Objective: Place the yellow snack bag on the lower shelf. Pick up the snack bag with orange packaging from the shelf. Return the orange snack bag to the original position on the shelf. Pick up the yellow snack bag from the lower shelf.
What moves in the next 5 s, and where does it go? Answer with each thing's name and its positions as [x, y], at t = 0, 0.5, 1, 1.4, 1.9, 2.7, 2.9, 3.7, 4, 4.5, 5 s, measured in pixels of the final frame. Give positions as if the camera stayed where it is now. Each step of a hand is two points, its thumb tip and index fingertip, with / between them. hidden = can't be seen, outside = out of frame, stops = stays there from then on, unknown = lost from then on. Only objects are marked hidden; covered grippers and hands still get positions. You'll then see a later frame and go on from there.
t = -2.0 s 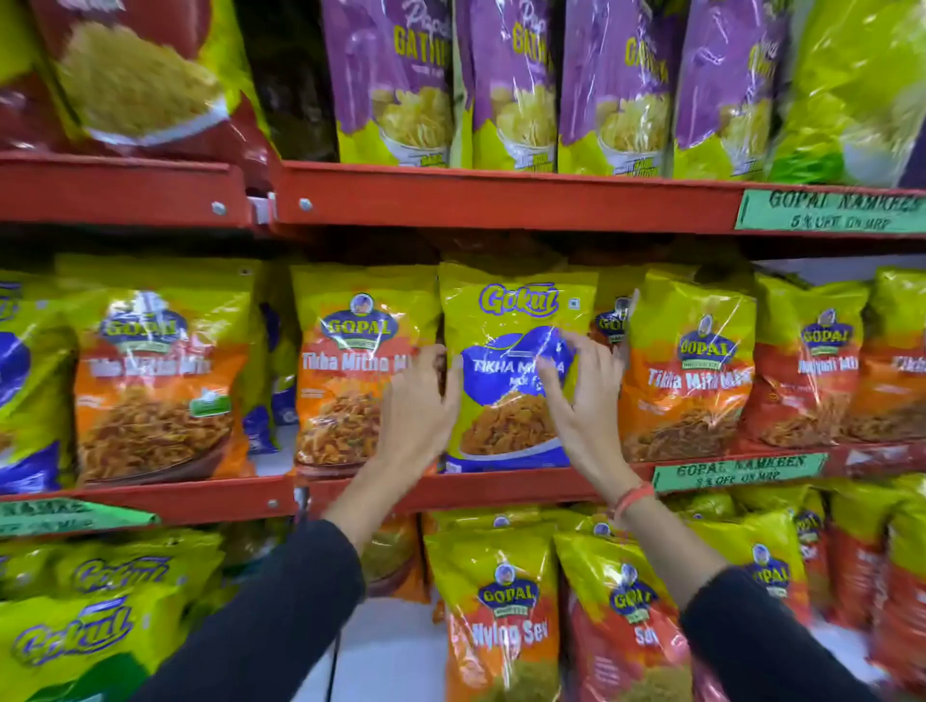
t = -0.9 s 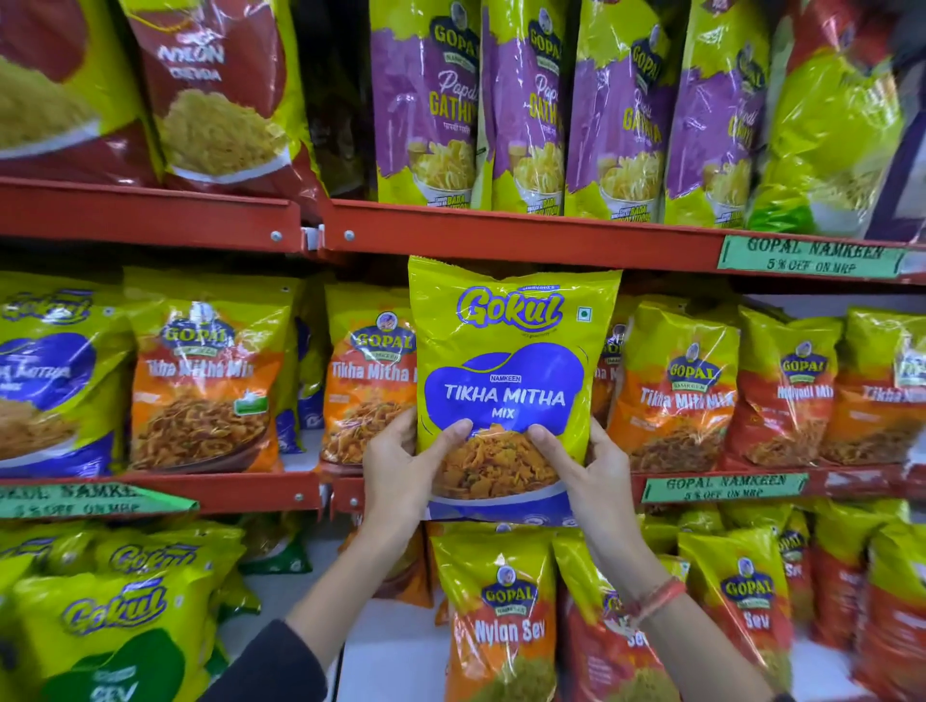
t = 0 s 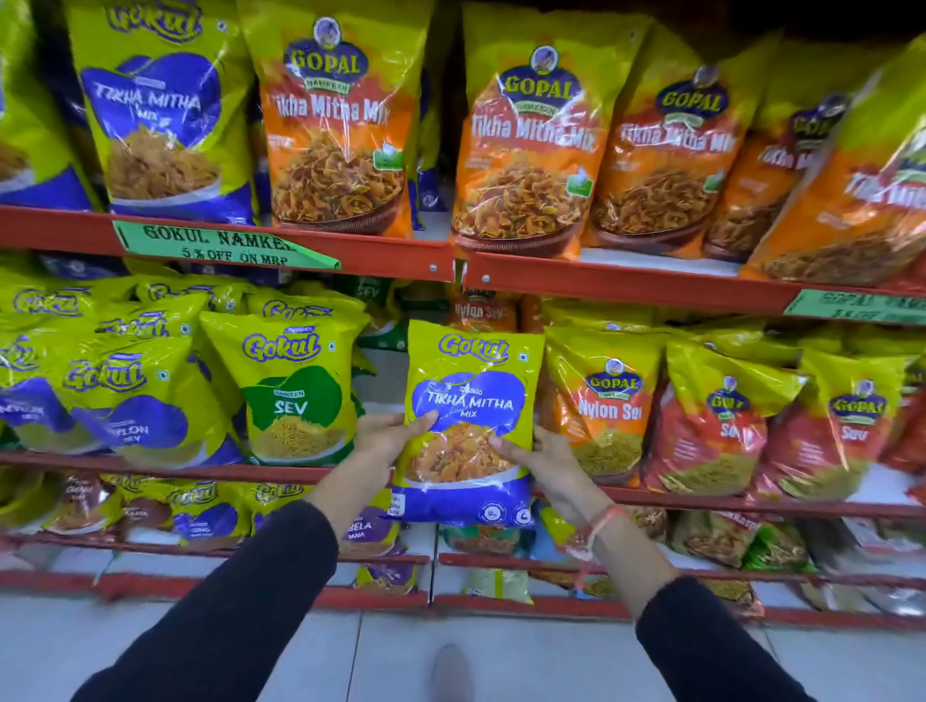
yellow and blue Gokul Tikha Mitha Mix bag: [467, 423] [452, 430] [456, 420] [456, 420] [456, 420] [456, 420] [456, 420] [456, 420] [456, 420] [456, 420] [450, 436]
orange Gopal Tikha Mitha Mix bag: [333, 113] [333, 113] [333, 113] [338, 112] [385, 91] [623, 166] [720, 133] [707, 162] [698, 158] stops
left hand: [439, 420]/[431, 429] [423, 422]/[412, 424] [363, 242]/[365, 239] [331, 158]/[291, 154] [359, 175]/[320, 143] [586, 255]/[541, 202] [663, 222]/[636, 164] [696, 202]/[638, 198] [617, 262]/[597, 252] [443, 378]/[444, 388] [420, 402]/[407, 441]
right hand: [491, 452]/[493, 436] [471, 414]/[492, 446] [429, 232]/[442, 211] [353, 152]/[383, 149] [409, 184]/[424, 156] [655, 264]/[660, 220] [743, 225]/[753, 177] [742, 209]/[754, 195] [721, 265]/[737, 236] [541, 377]/[530, 374] [463, 396]/[483, 428]

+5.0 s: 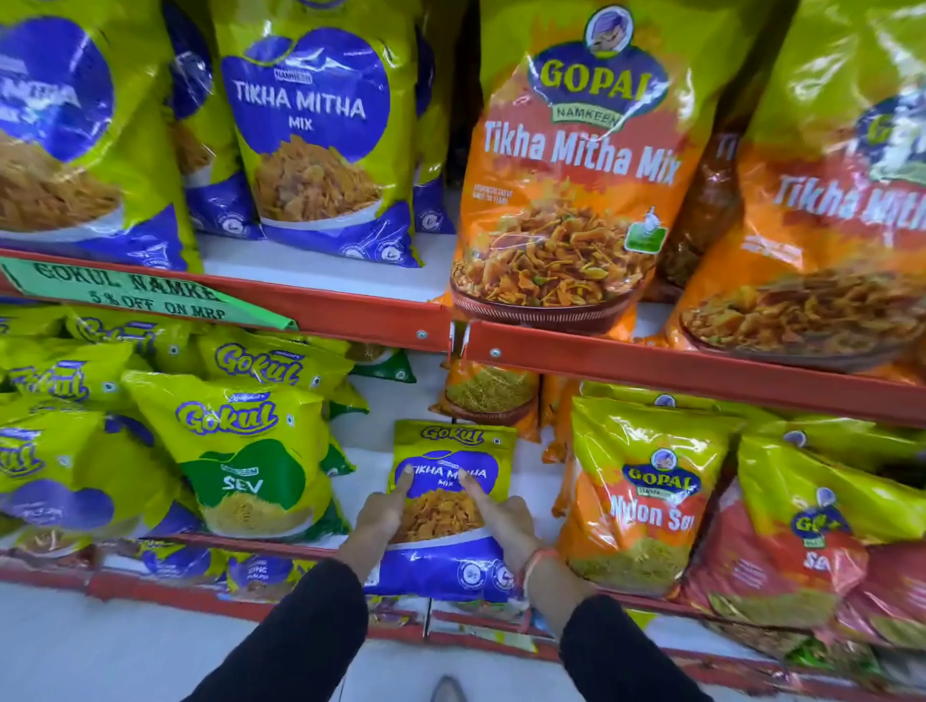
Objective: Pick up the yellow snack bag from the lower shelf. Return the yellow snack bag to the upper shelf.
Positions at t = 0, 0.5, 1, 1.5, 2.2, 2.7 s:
yellow and blue Gokul Tikha Mitha Mix bag: [446, 505] [438, 522] [379, 504] [272, 59] [282, 131] [302, 128]
left hand: [410, 467]/[393, 508] [362, 496]/[363, 560] [225, 489]/[210, 582] outside/[22, 137] outside [245, 83]/outside
right hand: [463, 470]/[485, 513] [488, 507]/[507, 563] [450, 519]/[450, 632] [368, 26]/[352, 95] outside [285, 80]/outside

